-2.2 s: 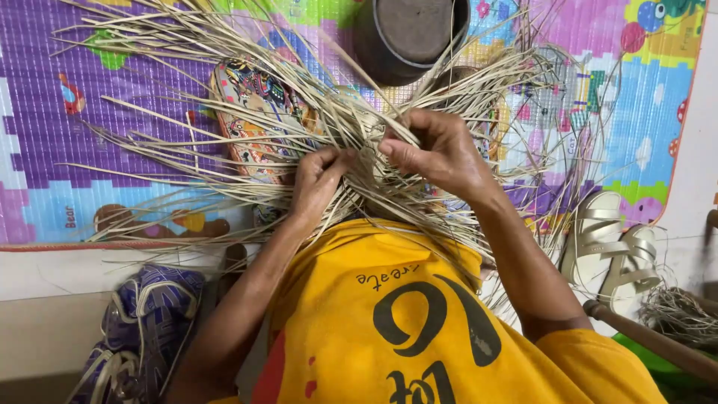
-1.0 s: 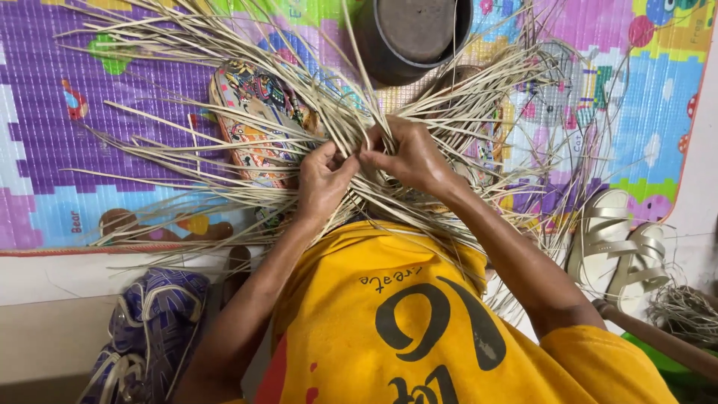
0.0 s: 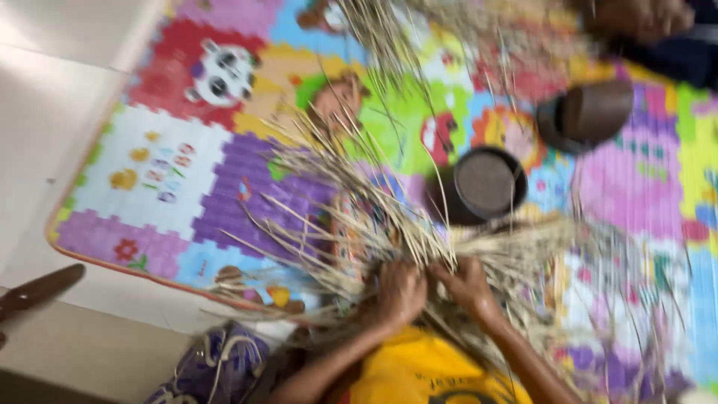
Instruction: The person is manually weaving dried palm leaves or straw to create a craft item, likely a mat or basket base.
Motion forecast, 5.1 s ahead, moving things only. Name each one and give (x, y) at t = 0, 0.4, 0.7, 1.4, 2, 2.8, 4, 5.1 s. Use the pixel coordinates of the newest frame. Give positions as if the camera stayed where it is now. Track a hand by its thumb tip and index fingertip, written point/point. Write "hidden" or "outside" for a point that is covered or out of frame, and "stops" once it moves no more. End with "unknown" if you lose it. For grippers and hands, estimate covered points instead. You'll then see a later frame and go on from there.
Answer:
partly woven palm-leaf piece with loose strands: (429, 275) (409, 257) (397, 237) (418, 252) (428, 270) (435, 287) (440, 289) (427, 289)
left hand: (424, 278)/(419, 273) (411, 255)/(411, 252) (397, 252)/(397, 241) (412, 253)/(401, 254) (422, 269)/(411, 278) (427, 283)/(412, 295) (425, 283)/(420, 285) (409, 288)/(408, 289)
right hand: (428, 274)/(435, 279) (418, 242)/(422, 229) (408, 247)/(408, 226) (422, 269)/(421, 262) (434, 293)/(447, 290) (434, 265)/(439, 257) (521, 340)/(550, 321) (428, 309)/(436, 309)

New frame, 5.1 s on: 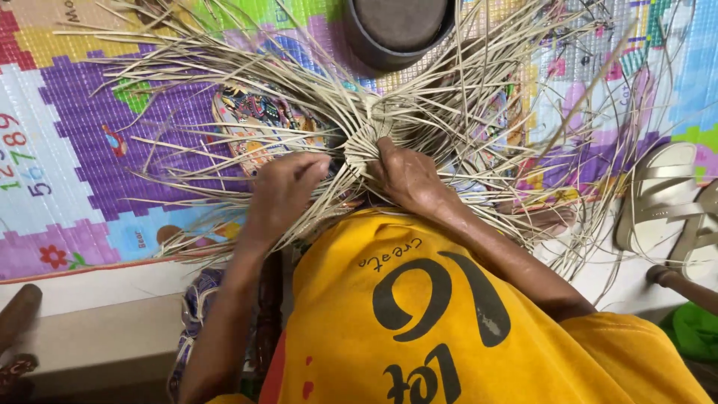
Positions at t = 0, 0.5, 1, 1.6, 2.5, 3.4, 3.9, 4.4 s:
partly woven palm-leaf piece with loose strands: (363, 144) (366, 142) (361, 133) (380, 148) (380, 131) (414, 142) (406, 136) (400, 149)
left hand: (328, 162)/(332, 160) (347, 144)/(341, 140) (343, 151)/(342, 149) (359, 162)/(362, 152) (378, 145)/(375, 143) (406, 142)/(402, 141) (369, 130)/(378, 125) (353, 198)/(351, 195)
right hand: (371, 167)/(381, 162) (370, 172)/(375, 168) (348, 161)/(343, 143) (495, 190)/(495, 190) (385, 145)/(377, 134) (327, 219)/(328, 213) (391, 137)/(387, 119) (399, 127)/(393, 129)

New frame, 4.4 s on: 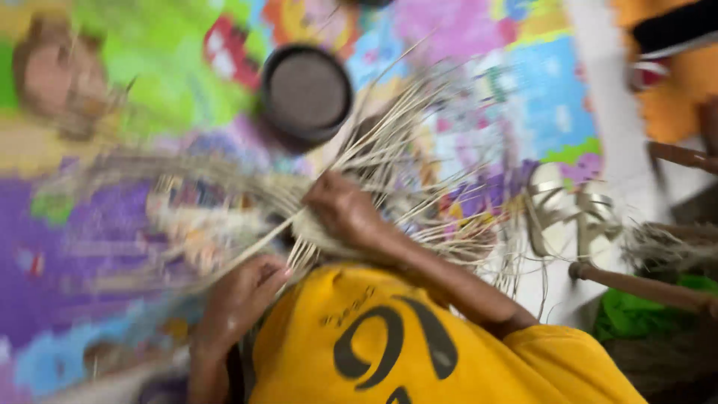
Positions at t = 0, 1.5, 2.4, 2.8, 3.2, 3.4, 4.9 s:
partly woven palm-leaf piece with loose strands: (316, 219) (295, 214) (305, 215) (298, 216) (296, 218) (292, 221) (301, 225)
left hand: (282, 272)/(281, 269) (279, 235)/(286, 235) (275, 232)/(280, 232) (279, 234)/(282, 232) (279, 235)/(284, 232) (282, 236)/(286, 233) (291, 237)/(298, 238)
right hand: (311, 201)/(306, 204) (298, 233)/(297, 221) (318, 264)/(320, 262) (308, 223)/(325, 239) (300, 221)/(304, 224) (299, 229)/(306, 228) (310, 233)/(312, 226)

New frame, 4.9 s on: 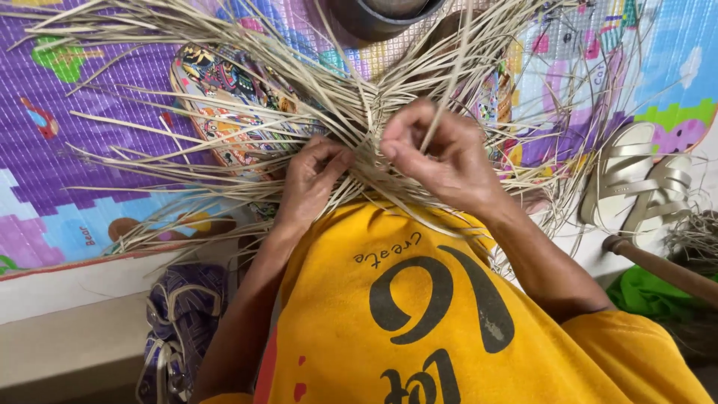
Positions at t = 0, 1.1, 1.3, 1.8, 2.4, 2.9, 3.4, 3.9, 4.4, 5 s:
partly woven palm-leaf piece with loose strands: (368, 146) (361, 128) (363, 131) (366, 134) (371, 137) (366, 109) (382, 87) (377, 80) (384, 99) (379, 84)
left hand: (349, 157)/(356, 160) (346, 151)/(348, 151) (343, 144)/(346, 148) (349, 146)/(349, 158) (361, 144)/(356, 134) (348, 124)/(347, 129) (344, 95)/(345, 98) (353, 92)/(355, 99) (358, 109)/(360, 117) (365, 85)/(361, 84)
right hand: (384, 159)/(388, 152) (347, 154)/(345, 135) (354, 168)/(362, 159) (365, 171)/(380, 167) (340, 124)/(350, 134) (347, 139)/(369, 131) (377, 118)/(383, 123) (380, 112)/(391, 119) (387, 133)/(410, 144) (358, 28)/(360, 40)

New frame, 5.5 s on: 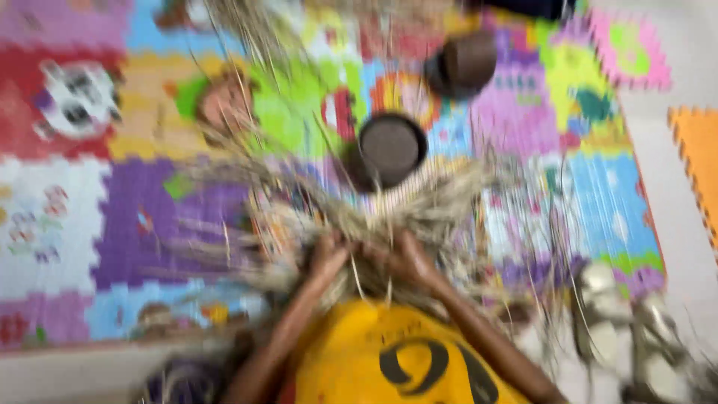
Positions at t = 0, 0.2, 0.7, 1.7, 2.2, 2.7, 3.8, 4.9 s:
partly woven palm-leaf piece with loose strands: (368, 238) (362, 246) (363, 257) (371, 260) (372, 257) (375, 258) (377, 257) (388, 263)
left hand: (352, 243)/(351, 250) (344, 247)/(344, 261) (354, 251)/(354, 259) (371, 265)/(367, 261) (363, 263)/(365, 254) (369, 259)/(356, 266) (374, 252)/(371, 265) (380, 266)/(377, 265)
right hand: (365, 256)/(376, 247) (367, 243)/(373, 231) (368, 272)/(371, 270) (361, 237)/(364, 236) (362, 254)/(365, 251) (363, 249)/(372, 251) (383, 268)/(385, 275) (381, 248)/(388, 247)

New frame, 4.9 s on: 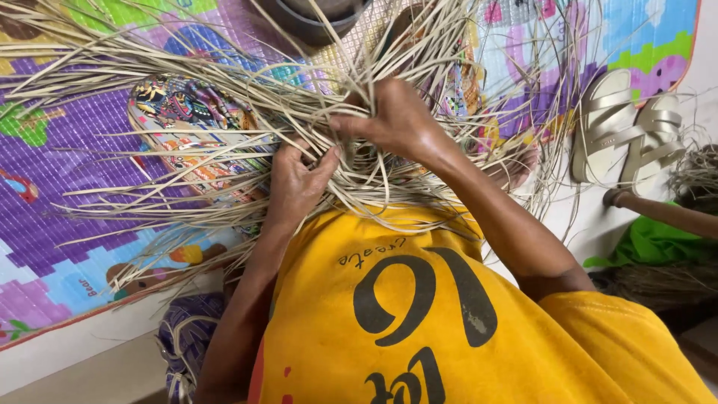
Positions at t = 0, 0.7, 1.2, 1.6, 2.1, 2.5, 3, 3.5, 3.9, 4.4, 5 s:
partly woven palm-leaf piece with loose strands: (350, 146) (345, 132) (346, 134) (334, 149) (328, 144) (325, 145) (318, 143) (333, 125) (339, 131) (342, 136) (353, 137)
left hand: (341, 153)/(336, 150) (328, 133)/(320, 161) (332, 137)/(326, 133) (266, 75)/(267, 79) (251, 169)/(262, 179) (304, 158)/(303, 154) (301, 152)/(292, 150) (325, 161)/(330, 151) (327, 166)/(336, 151) (311, 155)/(311, 136) (326, 166)/(325, 159)
right hand: (336, 127)/(346, 120) (377, 138)/(377, 122) (406, 227)/(408, 184) (352, 178)/(357, 171) (342, 177)/(342, 162) (340, 183)/(339, 159) (322, 180)/(324, 143) (319, 159)/(315, 141) (336, 164)/(330, 148) (385, 116)/(379, 115) (397, 145)/(466, 87)

